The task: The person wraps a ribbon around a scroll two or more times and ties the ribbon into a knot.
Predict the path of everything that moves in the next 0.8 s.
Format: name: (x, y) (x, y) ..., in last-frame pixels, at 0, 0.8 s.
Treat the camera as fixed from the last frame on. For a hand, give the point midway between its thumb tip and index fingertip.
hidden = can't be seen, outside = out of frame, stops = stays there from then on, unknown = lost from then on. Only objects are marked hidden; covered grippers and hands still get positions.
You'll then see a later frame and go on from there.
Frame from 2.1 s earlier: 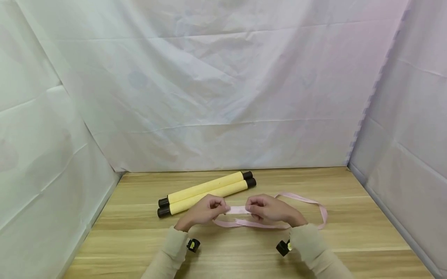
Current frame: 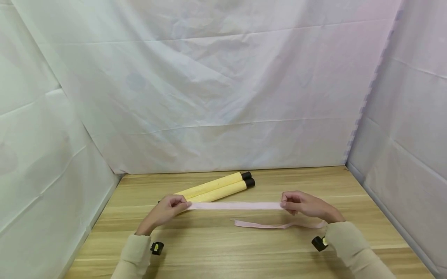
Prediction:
left hand: (186, 211) (175, 210)
right hand: (286, 210) (300, 210)

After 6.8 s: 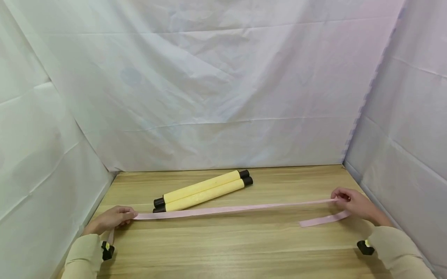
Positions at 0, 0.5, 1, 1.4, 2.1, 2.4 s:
left hand: (133, 219) (130, 220) (130, 220) (130, 220) (126, 208) (145, 198)
right hand: (335, 202) (349, 201) (366, 199) (373, 209) (329, 200) (307, 195)

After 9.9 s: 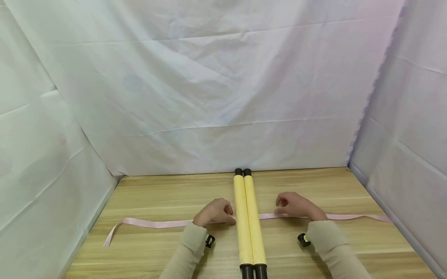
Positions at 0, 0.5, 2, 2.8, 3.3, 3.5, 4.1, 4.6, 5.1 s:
pink ribbon: (261, 216) (261, 216) (261, 213) (240, 201) (242, 201) (243, 201) (243, 198) (241, 196) (243, 201)
left hand: (233, 221) (232, 224) (235, 211) (241, 200) (244, 196) (246, 196) (248, 192) (243, 193) (248, 202)
right hand: (277, 211) (265, 219) (266, 210) (256, 202) (251, 201) stops

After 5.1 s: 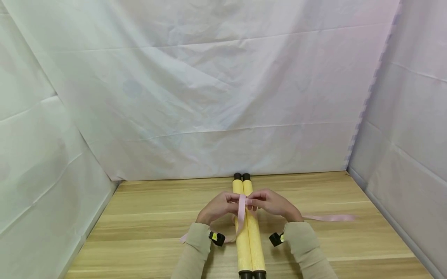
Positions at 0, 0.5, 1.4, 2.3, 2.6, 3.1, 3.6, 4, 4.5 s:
left hand: (247, 206) (245, 206) (243, 205) (240, 196) (241, 196) (240, 196) (246, 196) (245, 206) (242, 214)
right hand: (248, 205) (250, 199) (245, 199) (250, 195) (252, 194) stops

